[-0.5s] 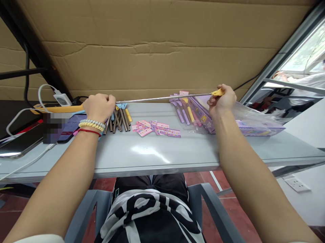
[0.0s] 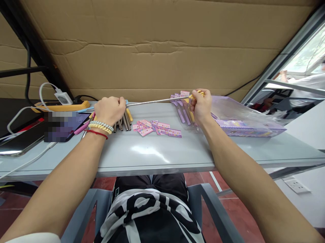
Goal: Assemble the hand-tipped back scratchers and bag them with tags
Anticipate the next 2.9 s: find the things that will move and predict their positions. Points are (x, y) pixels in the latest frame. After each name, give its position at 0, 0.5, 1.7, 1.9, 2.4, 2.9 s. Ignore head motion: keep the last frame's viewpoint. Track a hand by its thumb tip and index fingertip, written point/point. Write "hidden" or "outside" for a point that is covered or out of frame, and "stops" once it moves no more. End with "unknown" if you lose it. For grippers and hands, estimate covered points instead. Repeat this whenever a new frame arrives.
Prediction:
telescopic back scratcher with yellow hand tip: (155, 101) (152, 107) (150, 112) (152, 111) (156, 105) (164, 105)
left hand: (121, 98)/(118, 107) (140, 101)/(132, 114) (145, 113)/(144, 114) (147, 115)/(148, 112) (142, 110)/(135, 116) (151, 116)/(141, 126)

